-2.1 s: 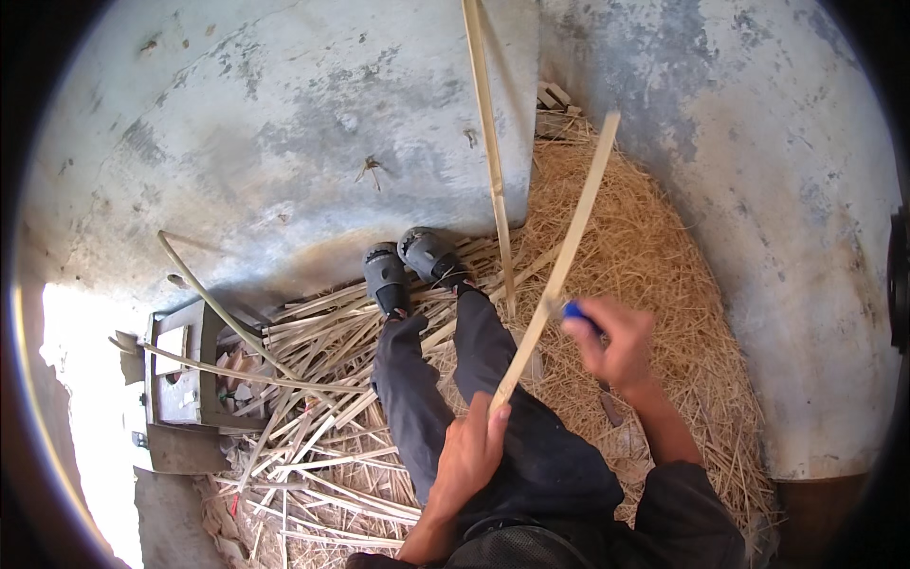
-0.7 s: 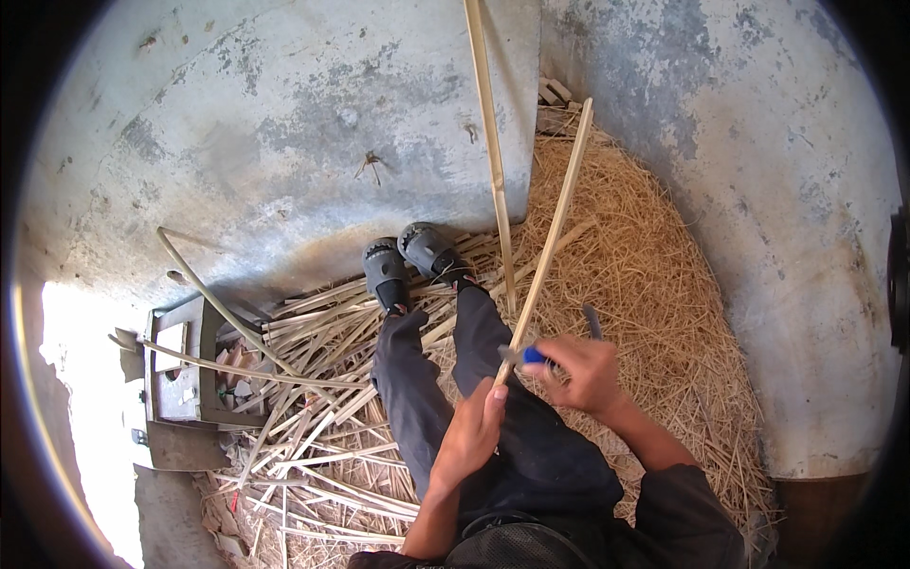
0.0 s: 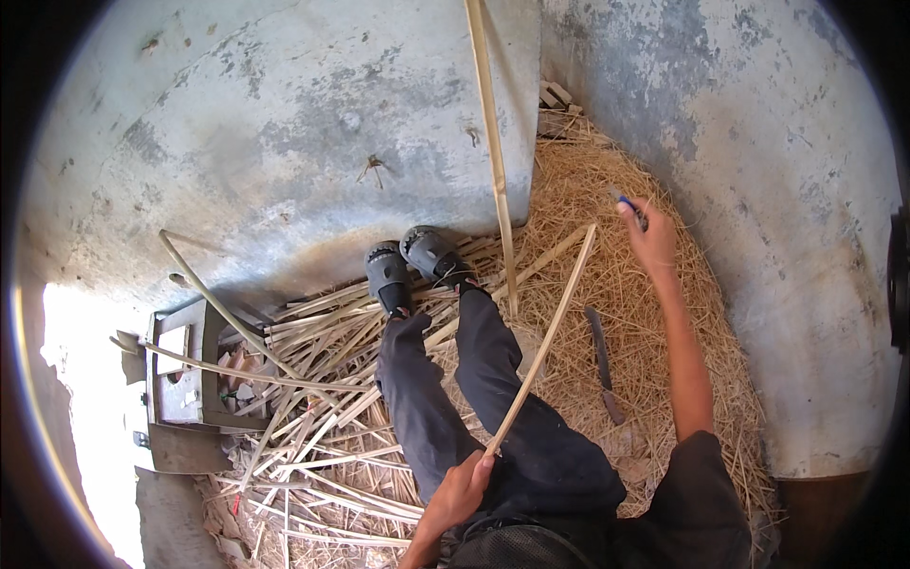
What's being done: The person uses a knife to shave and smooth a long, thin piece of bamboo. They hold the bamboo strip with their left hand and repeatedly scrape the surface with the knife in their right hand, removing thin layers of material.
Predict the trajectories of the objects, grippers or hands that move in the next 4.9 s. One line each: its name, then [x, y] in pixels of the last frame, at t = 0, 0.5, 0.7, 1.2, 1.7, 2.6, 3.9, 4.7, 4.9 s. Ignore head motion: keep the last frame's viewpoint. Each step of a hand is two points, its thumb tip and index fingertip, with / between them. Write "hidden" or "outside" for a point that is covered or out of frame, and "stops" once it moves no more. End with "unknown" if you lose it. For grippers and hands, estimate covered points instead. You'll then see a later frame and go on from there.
split bamboo strip: [549, 340] [483, 298] [500, 276] [518, 287] [559, 232] [553, 226] [533, 301] [552, 235] [551, 231]
blue utility knife: [631, 209] [651, 337] [641, 322] [622, 296] [551, 376] [537, 373] [635, 243] [536, 372] [529, 378]
left hand: [486, 456]/[485, 470] [439, 413]/[463, 439] [446, 407]/[472, 432] [460, 396]/[490, 432] [487, 388]/[510, 415] [509, 387]/[496, 390] [475, 425]/[484, 443] [489, 383]/[512, 408] [488, 384]/[511, 407]
right hand: [614, 209]/[624, 211] [632, 329]/[638, 328] [629, 328]/[635, 290] [619, 274]/[601, 294] [540, 393]/[544, 363] [528, 388]/[529, 356] [614, 242]/[620, 243] [529, 386]/[538, 361] [521, 390]/[528, 366]

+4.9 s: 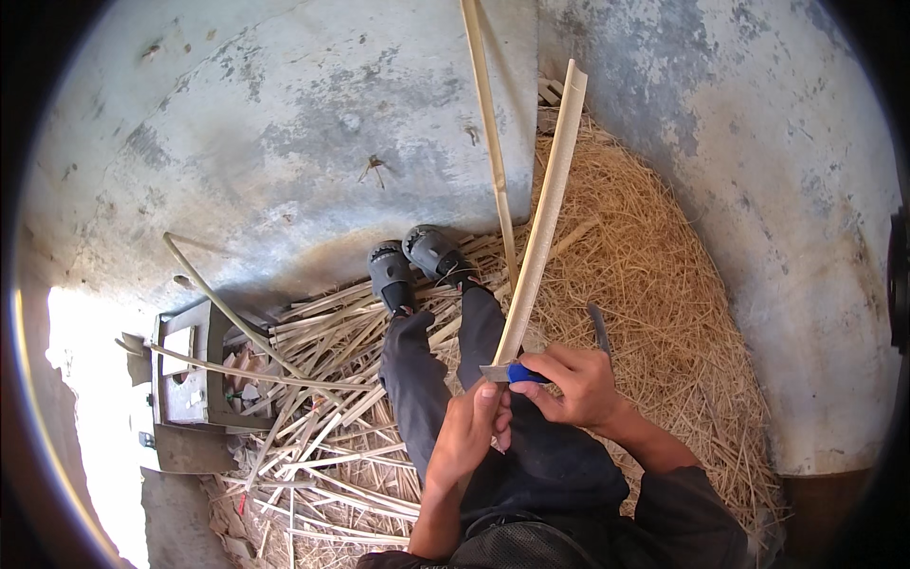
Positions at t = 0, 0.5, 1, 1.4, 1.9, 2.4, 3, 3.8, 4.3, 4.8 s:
split bamboo strip: [545, 228] [537, 230] [539, 247] [535, 263] [557, 330] [494, 315] [530, 318] [573, 310] [577, 300] [579, 243]
blue utility knife: [525, 374] [522, 371] [537, 346] [543, 330] [634, 208] [602, 280] [575, 301] [604, 313] [615, 291] [612, 303]
left hand: [484, 381]/[509, 403] [486, 380]/[504, 405] [488, 391]/[502, 416] [483, 404]/[496, 428] [490, 448]/[494, 469] [453, 393]/[487, 428] [479, 374]/[518, 390] [519, 380]/[544, 399] [524, 423]/[540, 407] [490, 375]/[523, 384]
right hand: [517, 386]/[523, 362] [514, 383]/[520, 360] [526, 358]/[536, 337] [530, 341]/[544, 323] [620, 203]/[622, 200] [585, 282]/[577, 280] [541, 314]/[537, 305] [575, 323]/[560, 294] [589, 303]/[568, 276] [612, 312]/[594, 296]

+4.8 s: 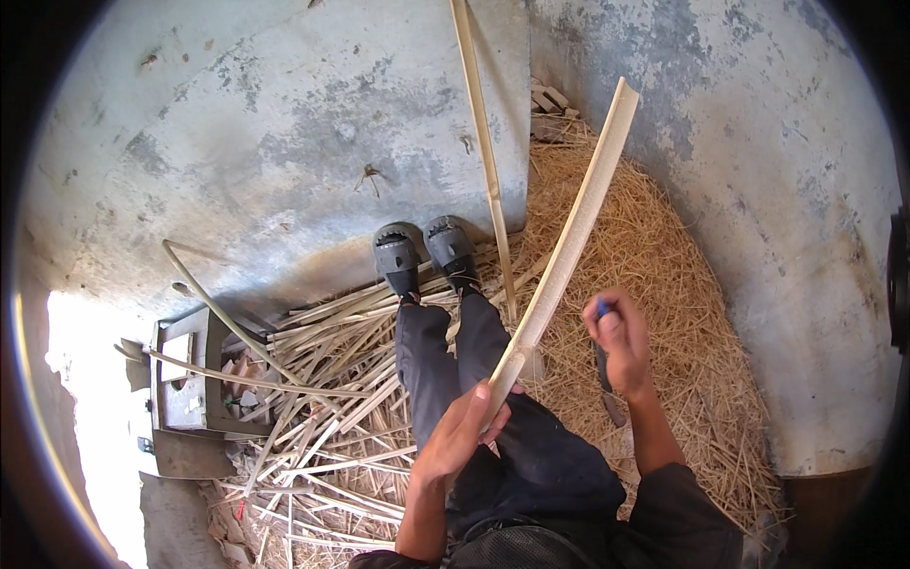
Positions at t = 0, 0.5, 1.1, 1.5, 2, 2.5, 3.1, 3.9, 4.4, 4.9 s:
split bamboo strip: [570, 250] [563, 226] [548, 224] [559, 261] [544, 234] [536, 249] [543, 251] [546, 298] [538, 305] [524, 324]
blue utility knife: [603, 309] [543, 354] [535, 357] [617, 269] [521, 369] [537, 330] [523, 363] [584, 284] [589, 260] [620, 234]
left hand: [481, 381]/[516, 390] [491, 391]/[497, 396] [496, 391]/[482, 395] [496, 418]/[484, 423] [490, 398]/[478, 404] [488, 404]/[475, 410] [484, 406]/[487, 422] [491, 430]/[485, 439] [483, 437]/[469, 446] [464, 447]/[463, 461]
right hand: [602, 318]/[585, 302] [528, 369]/[539, 343] [521, 370]/[530, 344] [591, 273]/[602, 260] [507, 382]/[517, 356] [525, 339]/[537, 319] [510, 375]/[521, 353] [566, 285]/[573, 276] [571, 263]/[575, 251] [608, 237]/[614, 233]

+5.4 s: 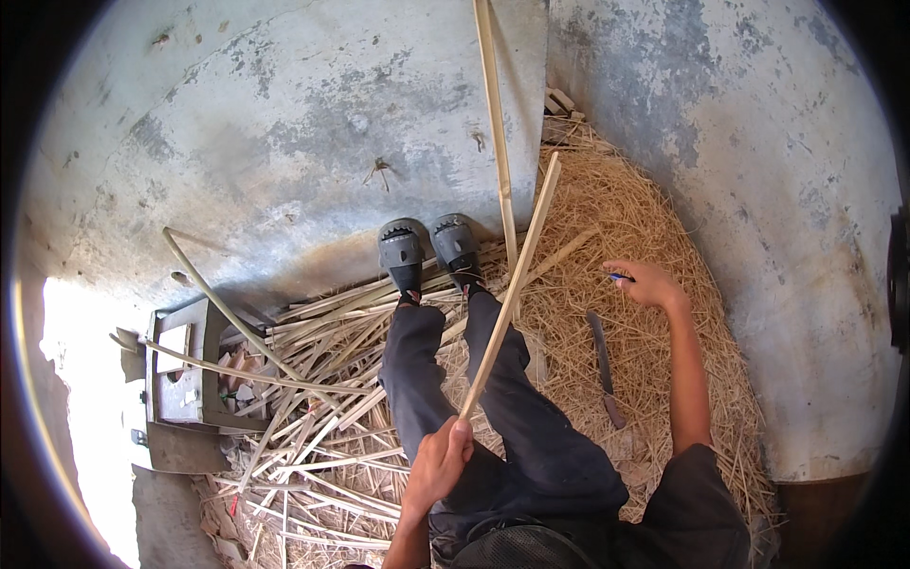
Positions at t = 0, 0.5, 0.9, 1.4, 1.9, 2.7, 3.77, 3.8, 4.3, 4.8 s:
split bamboo strip: [515, 286] [513, 283] [515, 283] [514, 283] [512, 284] [536, 290] [521, 295] [525, 294] [542, 279] [559, 228]
blue utility knife: [621, 277] [618, 280] [618, 281] [617, 283] [615, 286] [593, 283] [604, 283] [601, 287] [550, 361] [540, 365]
left hand: [456, 417]/[466, 443] [456, 417]/[467, 444] [459, 416]/[469, 442] [457, 415]/[468, 442] [457, 415]/[467, 442] [478, 400]/[500, 429] [472, 389]/[492, 419] [472, 389]/[494, 419] [474, 384]/[510, 418] [490, 389]/[500, 406]
right hand: [615, 282]/[610, 266] [616, 287]/[603, 266] [619, 286]/[608, 268] [620, 284]/[607, 270] [618, 286]/[610, 271] [580, 290]/[584, 274] [590, 288]/[597, 276] [587, 293]/[593, 279] [538, 374]/[547, 353] [527, 380]/[536, 353]

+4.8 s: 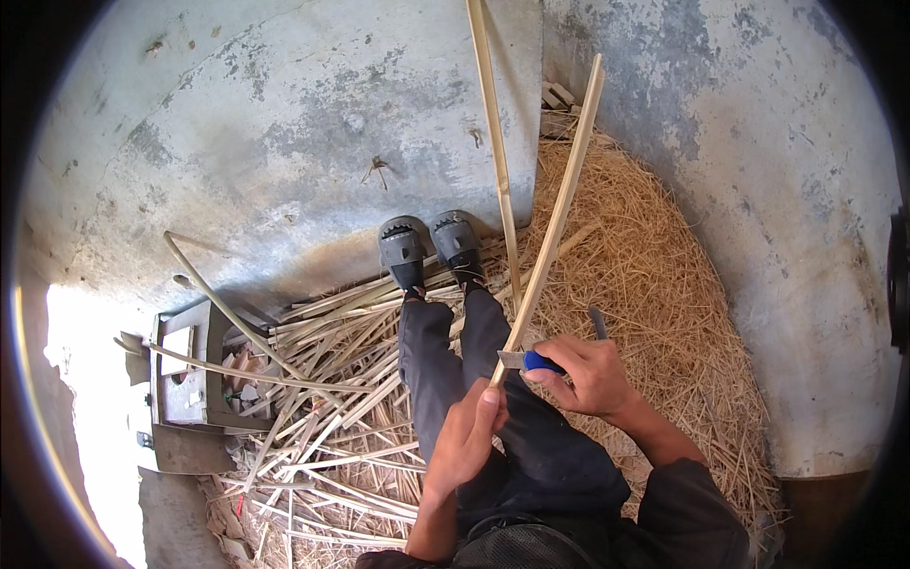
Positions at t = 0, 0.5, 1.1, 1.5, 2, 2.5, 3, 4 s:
split bamboo strip: [557, 223] [551, 228] [558, 244] [565, 232] [556, 239] [553, 243] [582, 310] [560, 305]
blue utility knife: [539, 363] [535, 363] [597, 314] [539, 368] [536, 360] [533, 356] [650, 235] [585, 307]
left hand: [488, 387]/[499, 404] [500, 391]/[490, 394] [492, 405]/[501, 421] [500, 399]/[504, 415] [493, 397]/[501, 416] [488, 401]/[494, 417] [491, 443]/[497, 456] [484, 384]/[490, 374]
right hand: [526, 377]/[535, 351] [522, 379]/[533, 353] [575, 321]/[583, 307] [524, 382]/[536, 358] [522, 372]/[532, 349] [520, 369]/[532, 347] [639, 229]/[635, 234] [557, 307]/[542, 294]

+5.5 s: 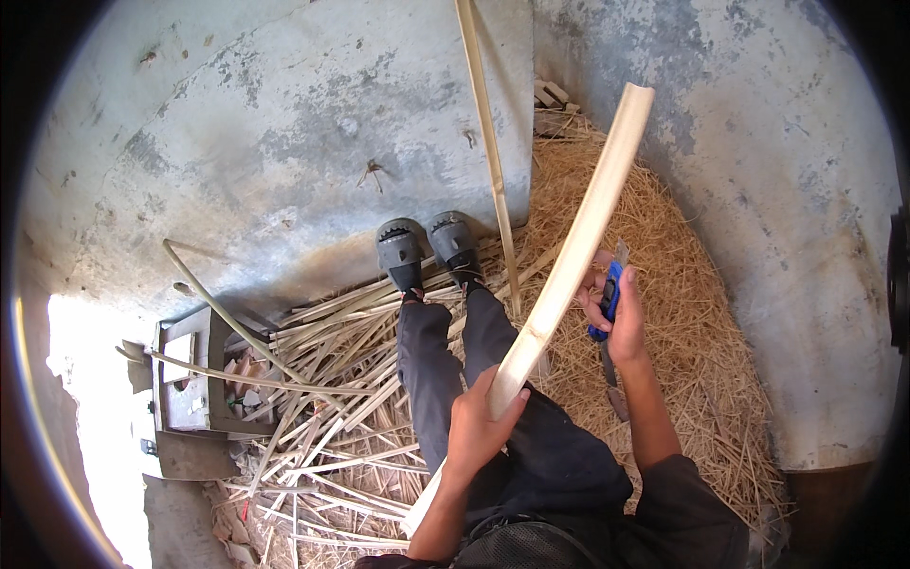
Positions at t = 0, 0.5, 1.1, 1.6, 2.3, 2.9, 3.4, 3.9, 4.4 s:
split bamboo strip: [555, 299] [563, 222] [550, 221] [543, 225] [533, 241] [539, 209] [537, 229] [535, 233] [554, 297]
blue utility knife: [609, 294] [556, 355] [541, 352] [537, 352] [627, 257] [534, 358] [534, 351] [534, 350] [652, 227]
left hand: [527, 394]/[503, 370] [518, 392]/[513, 360] [506, 381]/[500, 380] [502, 386]/[495, 390] [482, 402]/[509, 423] [493, 393]/[496, 397] [501, 392]/[482, 393] [501, 395]/[479, 400] [505, 435]/[489, 444]
right hand: [619, 267]/[582, 260] [540, 371]/[549, 344] [529, 368]/[537, 343] [524, 366]/[535, 342] [614, 256]/[610, 254] [524, 374]/[531, 345] [524, 366]/[535, 339] [524, 364]/[536, 340] [638, 218]/[639, 219]

